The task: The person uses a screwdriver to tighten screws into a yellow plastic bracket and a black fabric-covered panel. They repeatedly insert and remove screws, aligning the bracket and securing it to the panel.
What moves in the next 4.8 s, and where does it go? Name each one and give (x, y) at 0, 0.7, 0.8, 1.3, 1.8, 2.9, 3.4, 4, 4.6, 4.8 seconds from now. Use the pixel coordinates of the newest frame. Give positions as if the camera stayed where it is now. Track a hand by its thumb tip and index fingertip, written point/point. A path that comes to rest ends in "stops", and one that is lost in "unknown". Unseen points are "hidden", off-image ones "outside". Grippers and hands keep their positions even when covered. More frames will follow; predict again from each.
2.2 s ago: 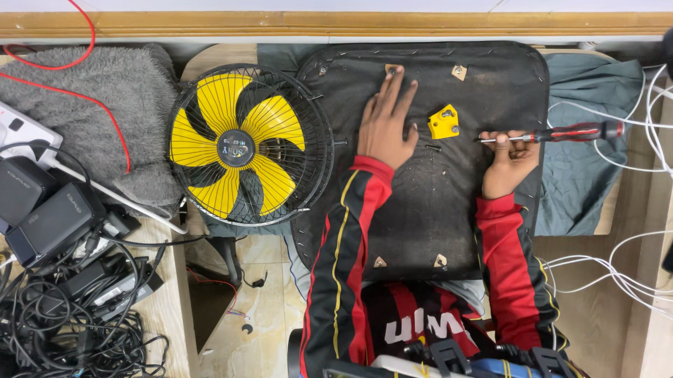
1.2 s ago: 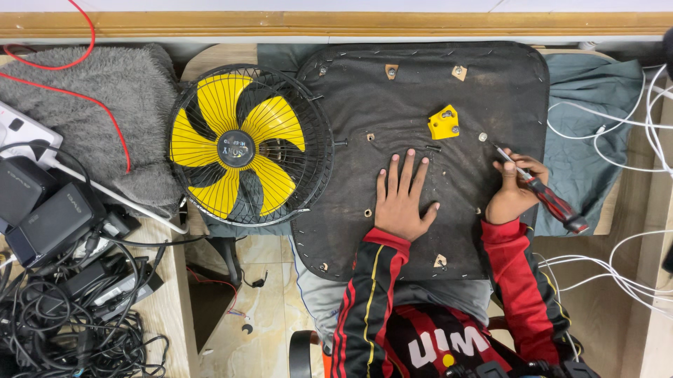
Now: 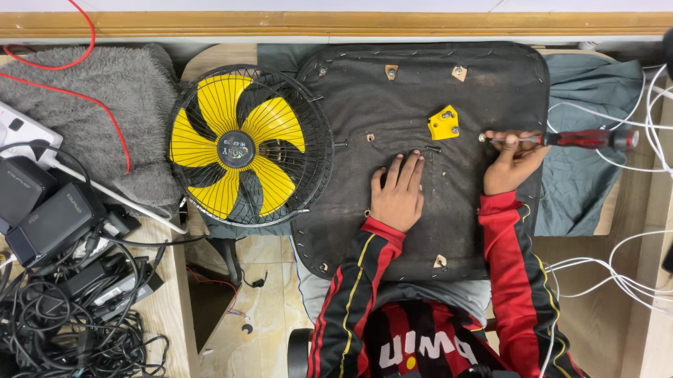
red and black screwdriver: (562, 139) (555, 137) (551, 137) (526, 126) (501, 130) (540, 116) (500, 133) (544, 125) (550, 118) (552, 127)
left hand: (421, 188)/(420, 157) (429, 168)/(426, 141) (429, 166)/(425, 141) (389, 159)/(401, 145) (425, 170)/(416, 134) stops
right hand: (513, 133)/(525, 134) (506, 132)/(518, 133) (503, 133)/(515, 134) (500, 130)/(492, 134) (484, 133)/(486, 133) (498, 131)/(500, 123) (493, 136)/(486, 134) (490, 128)/(504, 130) (498, 132)/(501, 128) (498, 131)/(502, 130)

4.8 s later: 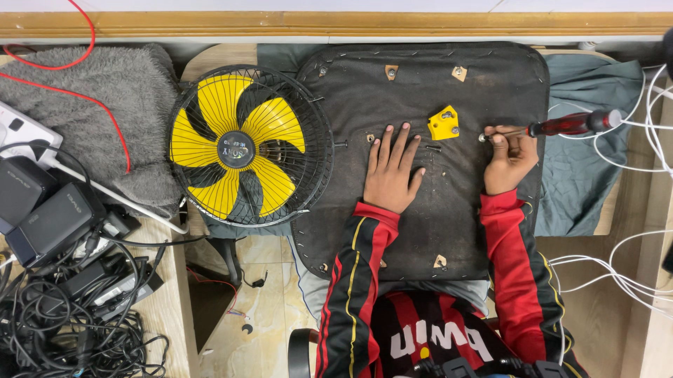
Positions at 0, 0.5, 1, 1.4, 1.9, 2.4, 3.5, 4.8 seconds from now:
red and black screwdriver: (552, 127) (553, 124) (545, 124) (552, 123) (556, 131) (541, 128) (523, 129) (430, 144)
right hand: (498, 131)/(502, 130) (497, 127)/(507, 126) (496, 130)/(506, 122) (498, 130)/(509, 124) (500, 134)/(512, 126) (491, 135)/(502, 132) (489, 132)/(499, 131) (448, 168)/(444, 159)

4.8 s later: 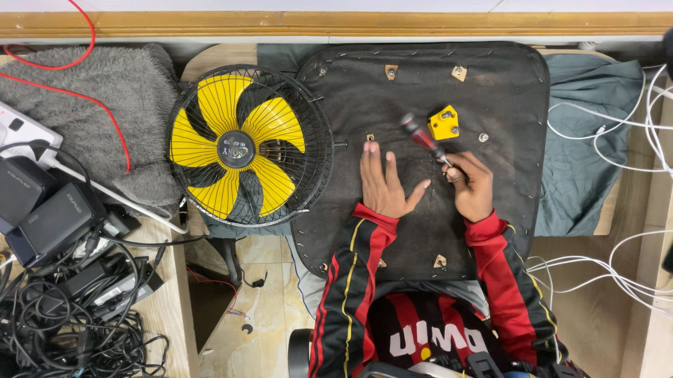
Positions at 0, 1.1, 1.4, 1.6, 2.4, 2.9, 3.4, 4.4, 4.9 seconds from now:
red and black screwdriver: (430, 144) (422, 169) stops
left hand: (431, 178)/(395, 147) (428, 173)/(421, 155) unknown
right hand: (449, 168)/(444, 158) (486, 143)/(481, 138) (479, 137)/(489, 133) (486, 146)/(479, 138) (481, 136)/(486, 131) (484, 140)/(482, 136) (488, 145)/(479, 139) (483, 137)/(489, 133) (483, 139)/(488, 131)

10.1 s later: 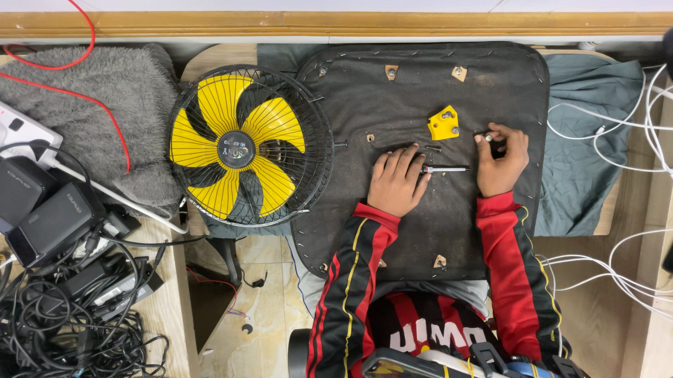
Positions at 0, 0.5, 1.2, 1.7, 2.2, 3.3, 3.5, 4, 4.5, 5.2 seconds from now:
silver bolt: (488, 138) (489, 138) (489, 138) (489, 138) (489, 138) (491, 141) (488, 141) (501, 141) (509, 142) (517, 164)
right hand: (479, 138)/(490, 128) (484, 138)/(488, 127) (482, 145)/(488, 129) (479, 142)/(489, 130) (481, 141)/(494, 125) (483, 138)/(493, 132) (486, 142)/(489, 134) (496, 136)/(505, 134) (505, 135)/(507, 135) (502, 155)/(510, 156)

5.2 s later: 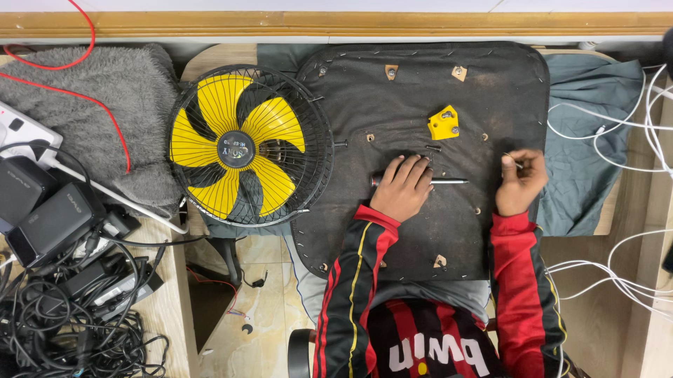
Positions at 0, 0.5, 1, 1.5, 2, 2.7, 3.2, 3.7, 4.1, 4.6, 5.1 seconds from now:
red and black screwdriver: (421, 182) (409, 161) (405, 167) stops
silver bolt: (517, 165) (495, 204) (485, 207) (511, 153) (505, 137) (492, 138) (491, 134) (489, 135) (497, 138) (457, 139) (417, 140)
metal washer: hidden hidden hidden (496, 149) (484, 138) (484, 138) (484, 138) (484, 138) (484, 138) (484, 138) hidden
left hand: (432, 185)/(428, 169) (430, 176)/(434, 163) (459, 222)/(456, 176) (456, 202)/(451, 161) (456, 203)/(451, 160) (480, 188)/(482, 155) (479, 182)/(482, 142) (479, 182)/(482, 142) (479, 181)/(482, 144) (409, 179)/(401, 150) (393, 182)/(389, 158)
right hand: (502, 155)/(511, 156) (486, 202)/(492, 197) (483, 207)/(482, 201) (497, 148)/(502, 146) (508, 137)/(509, 127) (497, 136)/(504, 134) (491, 136)/(495, 136) (488, 137)/(496, 129) (501, 140)/(503, 134) (474, 165)/(474, 160) (458, 147)/(457, 134)

